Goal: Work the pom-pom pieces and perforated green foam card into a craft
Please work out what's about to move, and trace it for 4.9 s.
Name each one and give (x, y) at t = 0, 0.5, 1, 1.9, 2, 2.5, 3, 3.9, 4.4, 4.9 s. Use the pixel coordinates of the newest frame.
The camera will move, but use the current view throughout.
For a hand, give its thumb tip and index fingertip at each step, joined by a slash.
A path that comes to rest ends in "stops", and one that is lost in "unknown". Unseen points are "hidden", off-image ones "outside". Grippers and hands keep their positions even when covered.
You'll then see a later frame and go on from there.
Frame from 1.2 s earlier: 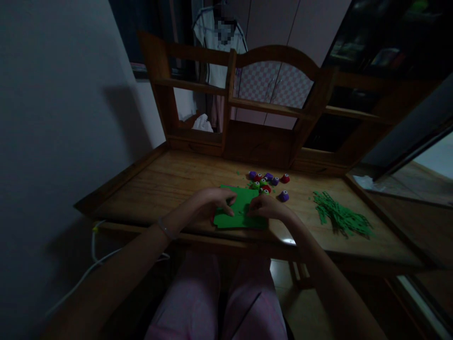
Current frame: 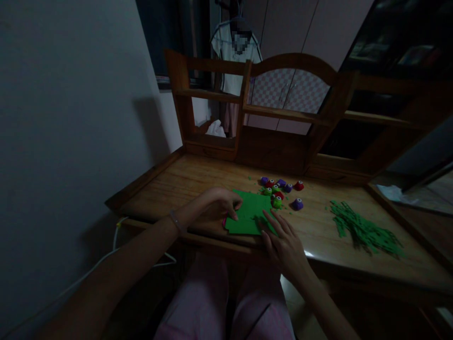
left hand: (236, 221)/(234, 211) (242, 223)/(240, 214) (262, 242)/(263, 223) (232, 233)/(238, 218) (231, 233)/(237, 217) (230, 233)/(237, 218) (230, 233)/(237, 218) (230, 207)/(235, 204) (238, 208)/(241, 205) (238, 209)/(241, 205)
right hand: (266, 235)/(257, 225) (275, 236)/(267, 227) (274, 236)/(266, 227) (274, 235)/(267, 228) (272, 233)/(266, 228) (254, 234)/(246, 222) (274, 238)/(265, 226) (257, 216)/(256, 204) (242, 220)/(244, 216) (239, 218)/(239, 212)

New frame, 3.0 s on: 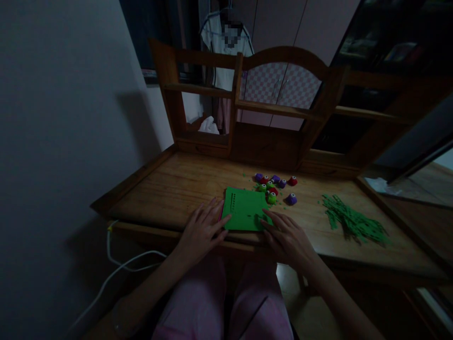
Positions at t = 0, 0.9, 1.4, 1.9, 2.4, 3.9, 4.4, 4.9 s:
left hand: (225, 231)/(232, 216) (225, 205)/(230, 202) (234, 205)/(236, 203) (233, 207)/(236, 202) (234, 210)/(235, 201) (233, 211)/(235, 201) (233, 211)/(235, 202) (237, 215)/(233, 204)
right hand: (270, 234)/(260, 222) (252, 213)/(251, 201) (238, 217)/(239, 213) (234, 215)/(234, 209) (232, 215)/(232, 213) (235, 216)/(235, 214) (239, 221)/(239, 220) (245, 218)/(242, 210)

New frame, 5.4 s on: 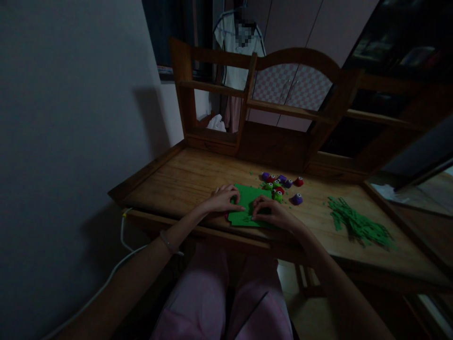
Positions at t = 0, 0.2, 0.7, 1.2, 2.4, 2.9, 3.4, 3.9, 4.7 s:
thin green perforated strip: hidden (249, 220) (250, 215) (266, 224) (275, 219) (338, 218) hidden hidden hidden
left hand: (244, 210)/(237, 203) (244, 209)/(235, 204) (243, 210)/(234, 204) (243, 210)/(233, 204) (244, 210)/(233, 205) (243, 210)/(234, 205) (265, 208)/(269, 205) stops
right hand: (254, 219)/(254, 218) (260, 223)/(258, 218) (259, 217)/(258, 215) (272, 223)/(266, 210) (285, 228)/(286, 229) (342, 229)/(344, 226) (273, 221)/(271, 209) (267, 218)/(267, 217) (275, 221)/(271, 215)

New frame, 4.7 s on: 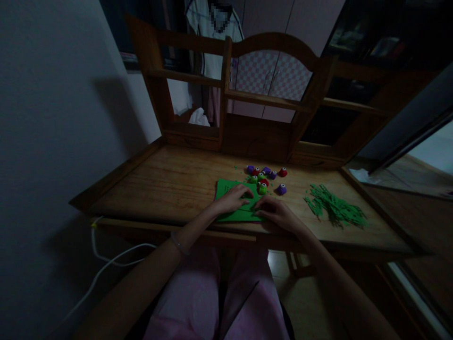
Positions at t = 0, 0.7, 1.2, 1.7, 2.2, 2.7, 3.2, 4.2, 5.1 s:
perforated green craft sheet: (237, 198) (237, 197) (237, 197) (237, 197) (238, 199) (257, 206) (279, 244) (273, 239) (276, 238)
thin green perforated strip: hidden (252, 210) (254, 209) (255, 209) (316, 207) hidden hidden hidden hidden
left hand: (249, 202)/(253, 198) (249, 202)/(253, 197) (249, 202)/(253, 197) (249, 202)/(254, 197) (255, 216)/(256, 203) (264, 204)/(261, 205) (265, 217)/(265, 217) (265, 220)/(271, 223) (268, 213)/(273, 215)
right hand: (259, 213)/(256, 208) (255, 210)/(254, 211) (261, 215)/(259, 212) (258, 213)/(257, 213) (320, 209)/(321, 208) (278, 209)/(278, 187) (274, 221)/(270, 224) (273, 220)/(273, 225) (284, 215)/(281, 221)

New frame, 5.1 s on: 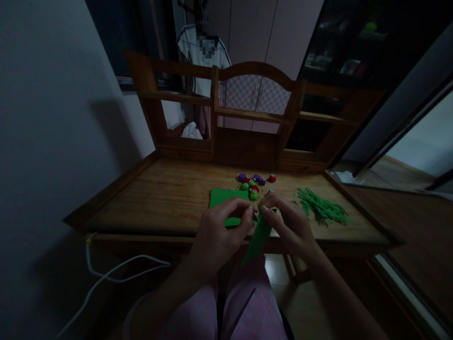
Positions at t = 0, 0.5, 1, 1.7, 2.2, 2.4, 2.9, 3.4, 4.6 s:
perforated green craft sheet: (260, 233) (262, 233) (262, 235) (264, 245) (275, 252) (295, 252) (302, 235) (232, 203) (227, 206)
tiny green scrap: hidden hidden hidden (246, 212) (264, 205) (304, 203) hidden hidden hidden
left hand: (252, 212)/(256, 214) (256, 218)/(260, 220) (253, 218)/(257, 218) (243, 213)/(247, 213) (265, 203)/(269, 208) (306, 194)/(303, 202) (282, 213)/(292, 221) (219, 213)/(227, 207) (223, 216)/(222, 215)
right hand: (265, 213)/(263, 219) (264, 213)/(265, 219) (260, 223)/(260, 220) (266, 231)/(264, 231) (280, 229)/(278, 233) (302, 229)/(301, 237) (315, 217)/(310, 219) (255, 207)/(264, 183) (232, 216)/(233, 216)

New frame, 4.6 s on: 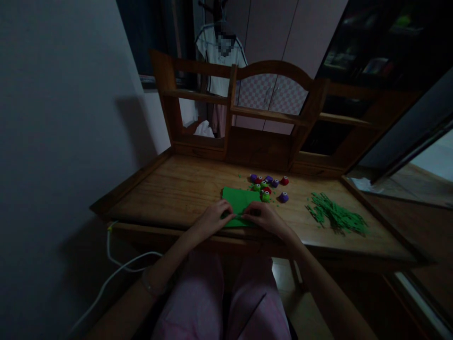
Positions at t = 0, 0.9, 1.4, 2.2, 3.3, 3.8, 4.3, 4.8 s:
left hand: (235, 216)/(234, 215) (234, 215)/(234, 215) (231, 219)/(237, 218) (209, 229)/(226, 219) (235, 231)/(246, 220) (212, 231)/(224, 221) (211, 232)/(224, 221) (217, 234)/(228, 221)
right hand: (244, 217)/(245, 216) (244, 215)/(245, 215) (244, 215)/(245, 214) (246, 213)/(241, 206) (260, 231)/(249, 219) (260, 229)/(248, 219) (248, 239)/(236, 220) (262, 238)/(251, 221)

